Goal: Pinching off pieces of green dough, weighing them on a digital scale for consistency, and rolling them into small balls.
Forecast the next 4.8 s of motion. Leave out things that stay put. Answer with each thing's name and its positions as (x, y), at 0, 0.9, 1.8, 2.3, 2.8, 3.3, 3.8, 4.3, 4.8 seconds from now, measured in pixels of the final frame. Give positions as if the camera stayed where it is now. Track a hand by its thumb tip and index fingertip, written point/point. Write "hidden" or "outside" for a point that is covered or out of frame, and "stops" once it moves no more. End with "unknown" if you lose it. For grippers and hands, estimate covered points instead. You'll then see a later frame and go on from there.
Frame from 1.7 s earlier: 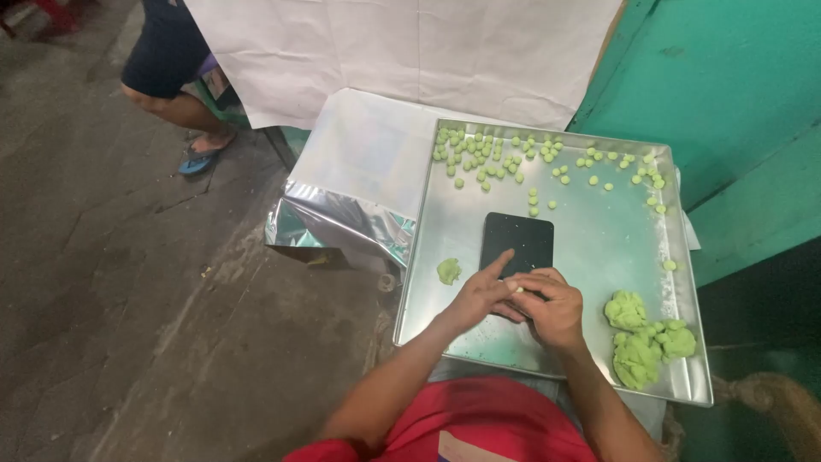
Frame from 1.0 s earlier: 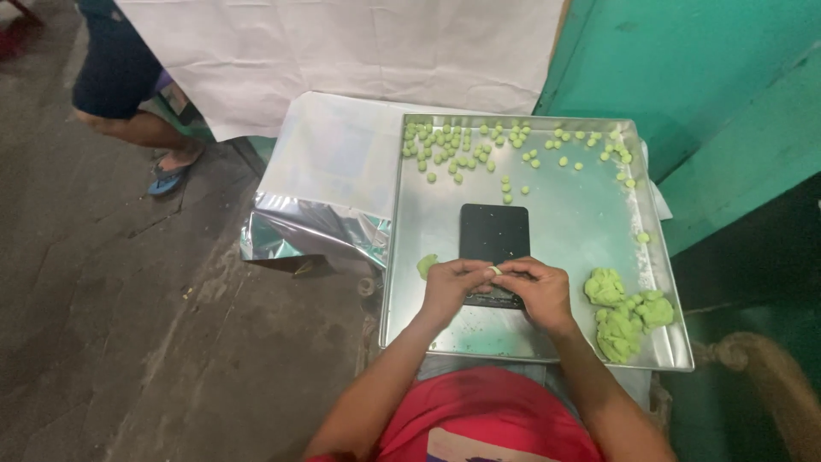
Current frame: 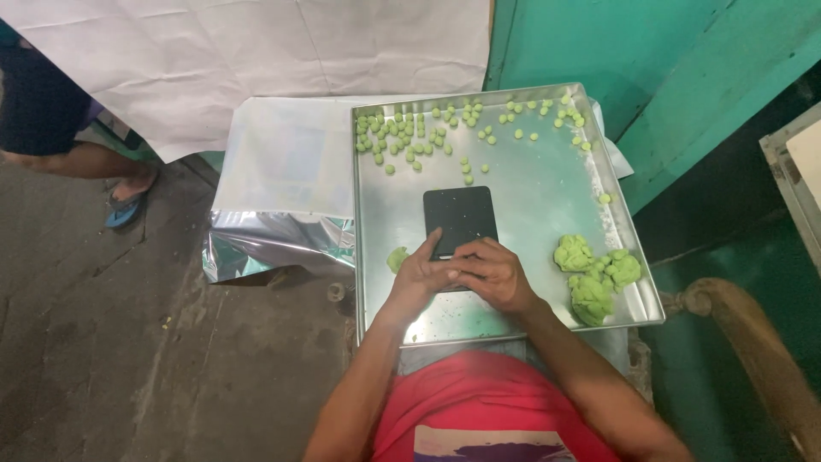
small lump of green dough: (398, 259) hidden (403, 268) (408, 265) (440, 275) (433, 278) (399, 256) (413, 263) (437, 267)
tiny green dough piece: hidden hidden hidden hidden hidden (453, 270) (470, 243) (464, 251) (454, 260)
left hand: (456, 273)/(440, 233) (408, 265)/(406, 246) (415, 270)/(402, 249) (417, 266)/(406, 243) (443, 281)/(449, 256) (446, 282)/(445, 266) (406, 253)/(404, 244) (423, 269)/(417, 251) (451, 274)/(444, 254)
right hand: (452, 274)/(445, 264) (512, 221)/(509, 208) (531, 209)/(523, 213) (517, 224)/(524, 211) (447, 274)/(443, 260) (449, 279)/(446, 269) (473, 245)/(469, 234) (465, 256)/(467, 245) (455, 270)/(454, 259)

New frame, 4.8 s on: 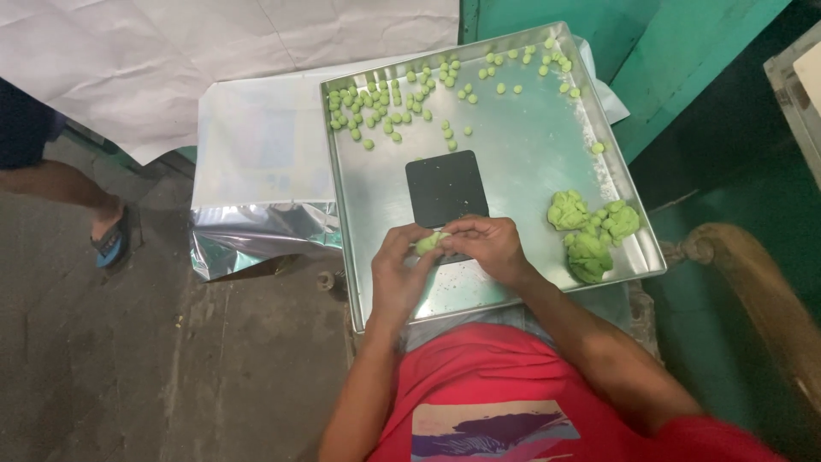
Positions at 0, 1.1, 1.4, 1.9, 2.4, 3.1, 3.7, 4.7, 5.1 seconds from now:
small lump of green dough: (427, 244) (384, 244) stops
tiny green dough piece: (444, 235) (451, 194) (465, 203) (456, 206) (459, 207) (464, 206) (460, 225) (462, 211) (467, 220)
left hand: (441, 251)/(431, 232) (426, 191)/(429, 181) (456, 214)/(462, 205) (454, 211)/(450, 199) (460, 214)/(455, 203) (460, 217)/(461, 206) (460, 229)/(459, 218) (459, 219)/(459, 209) (458, 225)/(461, 217)
right hand: (446, 245)/(444, 234) (448, 200)/(454, 189) (467, 205)/(474, 195) (461, 214)/(459, 204) (462, 217)/(462, 203) (468, 211)/(467, 207) (466, 220)/(463, 221) (466, 219)/(464, 216) (472, 217)/(468, 219)

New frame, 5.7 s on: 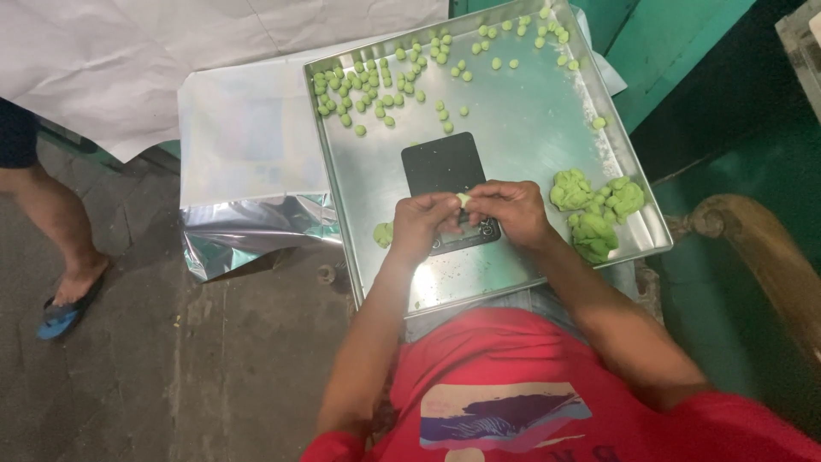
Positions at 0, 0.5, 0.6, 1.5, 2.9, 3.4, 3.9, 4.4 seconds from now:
tiny green dough piece: (463, 199) (466, 197) (467, 194) (465, 192) (447, 192) hidden hidden hidden
left hand: (457, 203)/(461, 202) (460, 198)/(463, 193) (462, 202)/(464, 195) (460, 199)/(462, 197) (448, 192)/(452, 188) (434, 183)/(440, 188) (429, 186)/(429, 180) (419, 181)/(419, 171)
right hand: (468, 201)/(467, 195) (471, 199)/(470, 193) (472, 197)/(471, 192) (471, 199)/(470, 193) (466, 189)/(461, 222) (464, 196)/(467, 220) (466, 195)/(467, 219) (465, 198)/(463, 214)

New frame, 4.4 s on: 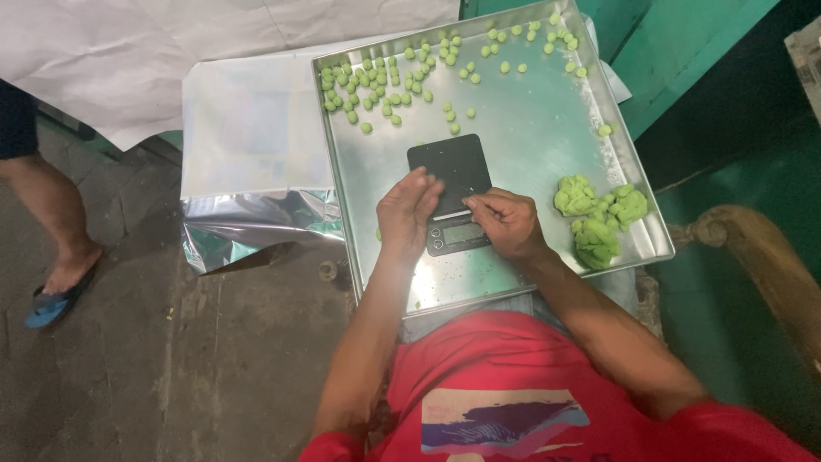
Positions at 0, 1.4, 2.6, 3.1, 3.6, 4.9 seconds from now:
small lump of green dough: (378, 235) (378, 235) (378, 235) (388, 229) (400, 238) (436, 265)
left hand: (423, 181)/(423, 170) (431, 226)/(471, 186) (402, 248)/(397, 232) (389, 248)/(379, 223) (412, 245)/(399, 221) (445, 274)/(440, 257)
right hand: (469, 199)/(466, 215) (473, 294)/(490, 200) (453, 266)/(451, 257) (460, 244)/(456, 227) (450, 258)/(442, 233) (450, 267)/(442, 255)

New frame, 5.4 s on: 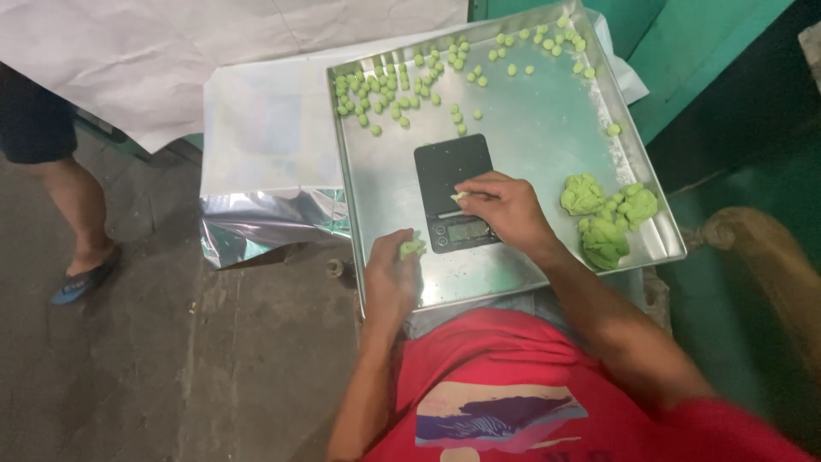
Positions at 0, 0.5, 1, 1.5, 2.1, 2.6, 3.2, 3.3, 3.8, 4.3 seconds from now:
tiny green dough piece: (459, 196) (447, 172) (472, 213) (470, 215) (469, 216) (476, 220) (475, 218) (472, 217) (474, 221) (480, 229)
left hand: (413, 254)/(412, 232) (438, 193)/(440, 174) (470, 218)/(471, 210) (471, 227)/(467, 206) (464, 220)/(465, 213) (475, 229)/(474, 217) (473, 224)/(471, 214) (470, 222)/(469, 213) (465, 222)/(472, 221) (477, 235)/(477, 228)
right hand: (461, 203)/(459, 185) (485, 211)/(477, 199) (476, 219)/(476, 204) (476, 222)/(476, 212) (474, 228)/(473, 211) (483, 220)/(480, 218) (481, 216)/(477, 213) (475, 225)/(474, 215) (478, 228)/(477, 217) (484, 227)/(482, 230)

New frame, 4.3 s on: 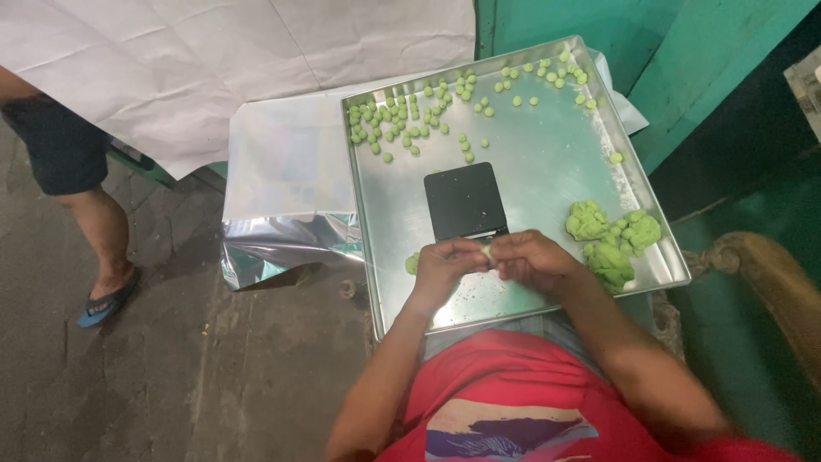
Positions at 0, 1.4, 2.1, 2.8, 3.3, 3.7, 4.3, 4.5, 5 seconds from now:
tiny green dough piece: (486, 252) (482, 239) (478, 245) (484, 242) (480, 254) (476, 265) hidden hidden hidden
left hand: (483, 257)/(483, 250) (482, 246)/(483, 238) (476, 249)/(477, 243) (473, 243)/(483, 251) (479, 251)/(483, 255) (485, 267)/(491, 273) (465, 251)/(486, 262) (427, 243)/(446, 248) (408, 252)/(414, 249)
right hand: (491, 250)/(488, 253) (486, 247)/(483, 242) (483, 247)/(482, 245) (482, 251)/(480, 240) (473, 265)/(470, 241) (472, 271)/(462, 254) (480, 252)/(471, 243) (524, 217)/(510, 213) (509, 221)/(503, 213)

